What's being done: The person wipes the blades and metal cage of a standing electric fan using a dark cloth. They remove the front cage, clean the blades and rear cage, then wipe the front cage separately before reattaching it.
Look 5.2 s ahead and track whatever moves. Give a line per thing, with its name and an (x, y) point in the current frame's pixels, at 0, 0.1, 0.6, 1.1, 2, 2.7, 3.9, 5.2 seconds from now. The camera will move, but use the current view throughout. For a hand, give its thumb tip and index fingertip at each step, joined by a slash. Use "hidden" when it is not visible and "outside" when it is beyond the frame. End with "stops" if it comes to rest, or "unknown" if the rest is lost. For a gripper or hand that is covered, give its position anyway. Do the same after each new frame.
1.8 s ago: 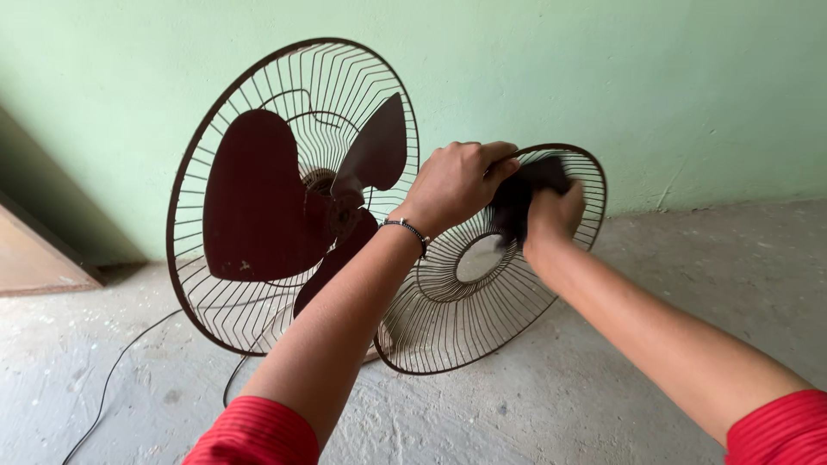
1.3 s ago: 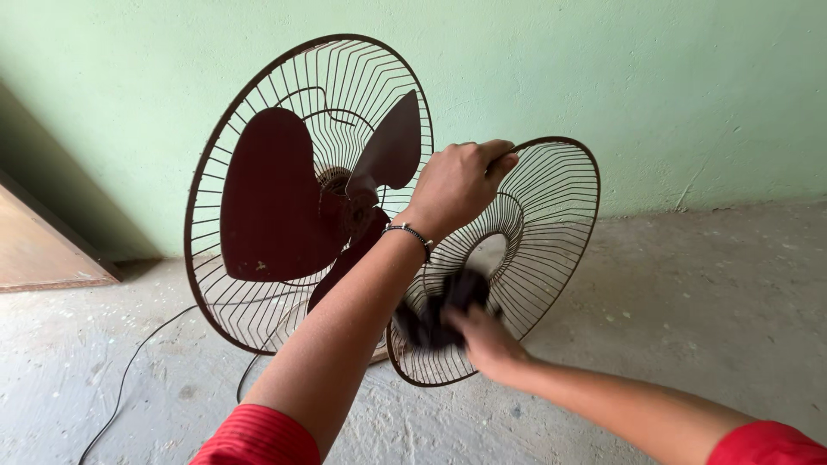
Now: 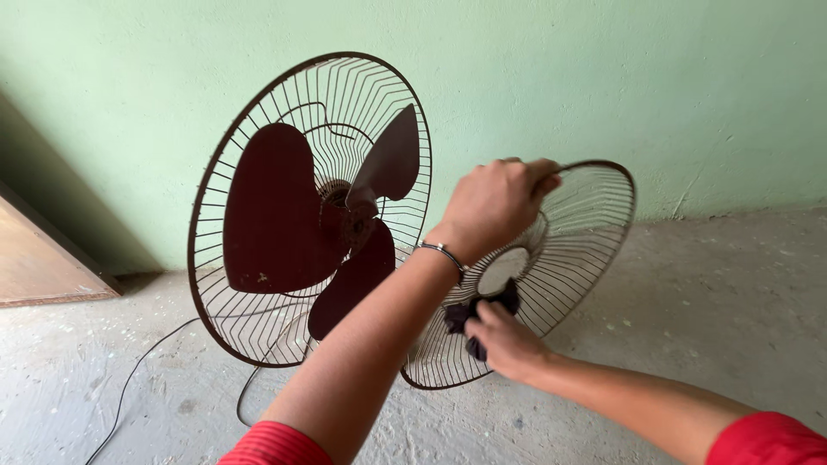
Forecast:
round wire front fan cage: (507, 273) (515, 271) (520, 270) (497, 272) (494, 273) (470, 274) stops
dark cloth: (481, 314) (485, 315) (493, 277) (498, 264) (433, 329) (512, 184) (496, 264) (480, 276)
left hand: (558, 178)/(552, 172) (569, 179)/(563, 172) (572, 177)/(561, 173) (539, 169)/(532, 169) (545, 170)/(523, 176) (496, 173)/(468, 177) (508, 170)/(479, 168) (488, 170)/(464, 166)
right hand: (484, 343)/(472, 334) (489, 324)/(481, 310) (503, 226)/(514, 203) (516, 243)/(523, 241) (448, 283)/(444, 284) (460, 196)/(465, 193) (483, 268)/(505, 255) (491, 286)/(475, 276)

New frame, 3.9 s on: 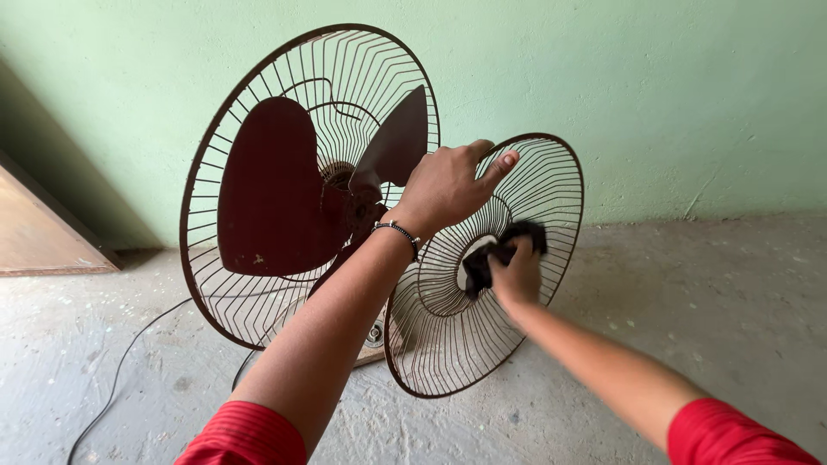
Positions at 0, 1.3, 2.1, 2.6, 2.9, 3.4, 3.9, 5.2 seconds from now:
round wire front fan cage: (479, 264) (474, 261) (468, 268) (479, 262) (473, 265) (481, 261) (507, 270) (500, 262)
dark cloth: (501, 254) (484, 266) (486, 205) (431, 240) (403, 351) (513, 255) (534, 314) (535, 189)
left hand: (519, 155)/(489, 154) (497, 155)/(473, 151) (480, 144)/(458, 157) (505, 160)/(482, 157) (477, 153)/(473, 164) (493, 152)/(491, 157) (543, 165)/(539, 170) (529, 154)/(527, 160)
right hand: (488, 257)/(510, 245) (495, 276)/(479, 266) (497, 210)/(490, 184) (451, 231)/(455, 209) (411, 369)/(401, 360) (523, 251)/(518, 239) (548, 303)/(556, 289) (497, 214)/(503, 190)

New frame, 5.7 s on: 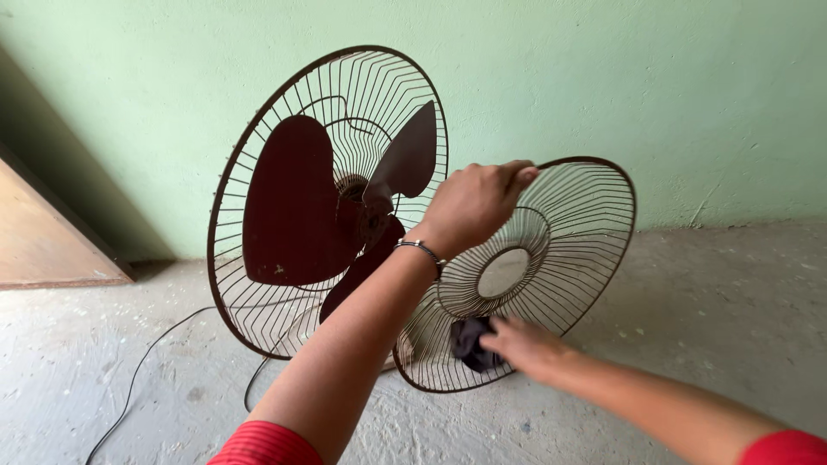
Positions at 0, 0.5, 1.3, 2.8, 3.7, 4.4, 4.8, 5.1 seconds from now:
round wire front fan cage: (505, 273) (508, 267) (519, 275) (507, 268) (488, 267) (466, 262) (471, 263) (479, 265)
dark cloth: (474, 342) (524, 233) (462, 361) (486, 269) (549, 253) (431, 268) (560, 226) (544, 206)
left hand: (532, 172)/(528, 174) (535, 163)/(532, 166) (576, 185)/(568, 185) (530, 178)/(524, 176) (499, 170)/(496, 172) (457, 159)/(456, 173) (460, 164)/(459, 174) (478, 163)/(474, 174)
right hand: (487, 353)/(485, 340) (542, 211)/(532, 194) (471, 344)/(469, 319) (442, 305)/(436, 294) (573, 266)/(577, 259) (438, 243)/(434, 247) (583, 201)/(586, 199) (555, 186)/(565, 174)

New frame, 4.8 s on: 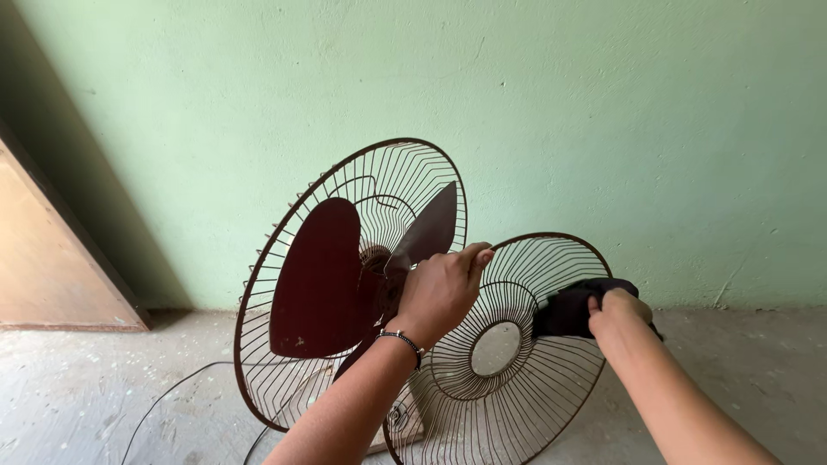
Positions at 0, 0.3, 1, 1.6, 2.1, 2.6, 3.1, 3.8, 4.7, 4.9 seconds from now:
round wire front fan cage: (496, 349) (505, 351) (514, 351) (512, 355) (518, 356) (518, 352) (513, 353) (519, 358) (494, 358) (495, 358)
dark cloth: (581, 307) (566, 288) (508, 425) (536, 291) (457, 363) (550, 310) (498, 420) (532, 297) (416, 389) (437, 446)
left hand: (489, 250)/(486, 257) (507, 251)/(501, 258) (524, 252)/(516, 255) (524, 248)/(514, 256) (528, 249)/(518, 254) (530, 255)/(521, 258) (518, 257)/(513, 261) (512, 263)/(512, 257) (493, 257)/(486, 246) (473, 268)/(474, 255)
right hand: (604, 285)/(608, 283) (577, 269)/(587, 258) (534, 425)/(526, 418) (527, 326)/(515, 303) (477, 357)/(470, 345) (568, 313)/(571, 297) (464, 435)/(468, 425) (567, 294)/(559, 290) (403, 425)/(413, 395) outside/(455, 454)

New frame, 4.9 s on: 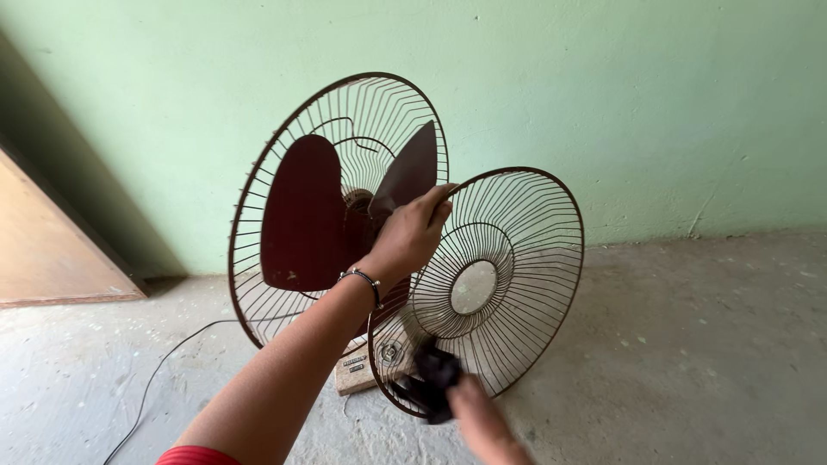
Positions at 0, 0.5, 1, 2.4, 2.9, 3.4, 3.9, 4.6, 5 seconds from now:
round wire front fan cage: (474, 288) (514, 326) (507, 353) (495, 297) (495, 296) (483, 305) (461, 318) (454, 319) (408, 252)
dark cloth: (430, 380) (688, 169) (543, 312) (498, 361) (527, 220) (571, 260) (527, 251) (515, 381) (467, 386)
left hand: (448, 204)/(450, 193) (491, 258)/(490, 236) (528, 202)/(536, 222) (453, 181)/(468, 199) (470, 199)/(494, 214) (406, 260)/(414, 262) (438, 191)/(432, 223) (400, 212)/(388, 267) (319, 137)/(328, 207)
right hand: (460, 398)/(448, 385) (686, 221)/(670, 199) (509, 318)/(517, 274) (514, 387)/(517, 359) (498, 237)/(504, 213) (578, 232)/(591, 243) (518, 261)/(530, 237) (536, 341)/(537, 348) (486, 337)/(483, 344)

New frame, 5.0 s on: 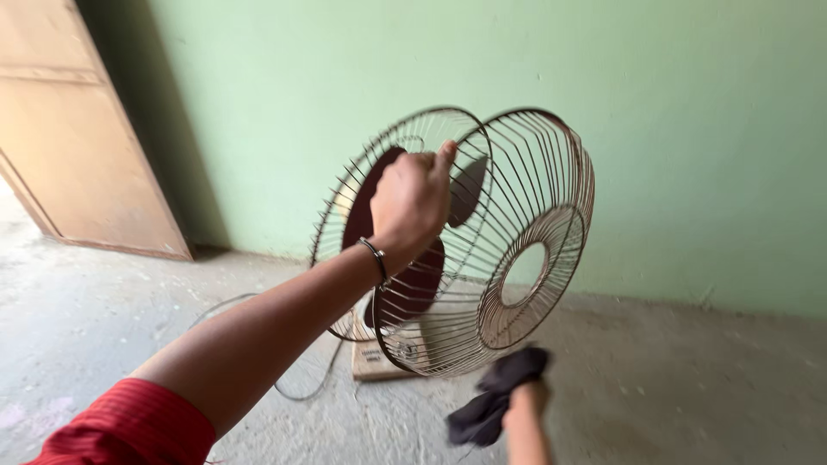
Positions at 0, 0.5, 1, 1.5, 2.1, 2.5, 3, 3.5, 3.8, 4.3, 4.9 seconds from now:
round wire front fan cage: (498, 252) (434, 223) (433, 241) (415, 290) (398, 292) (397, 287) (398, 282) (387, 293) (416, 269) (435, 251) (422, 234)
dark cloth: (498, 397) (460, 284) (431, 282) (391, 305) (497, 277) (451, 371) (443, 389) (427, 385) stops
left hand: (448, 145)/(436, 202) (359, 123)/(365, 176) (375, 161)/(372, 177) (420, 184)/(388, 155) (401, 197)/(391, 154) (387, 186)/(381, 140) (330, 180)/(280, 169) (315, 184)/(304, 230) (378, 136)/(348, 185) (331, 113)/(330, 147) (321, 122)/(310, 147)
right hand: (518, 357)/(513, 364) (511, 257)/(504, 255) (479, 274)/(480, 257) (476, 278)/(474, 274) (559, 244)/(554, 240) (510, 330)/(510, 323) (484, 366)/(499, 350) (482, 339)/(503, 329) (503, 322)/(516, 307) (547, 240)/(566, 232) (519, 256)/(554, 235)

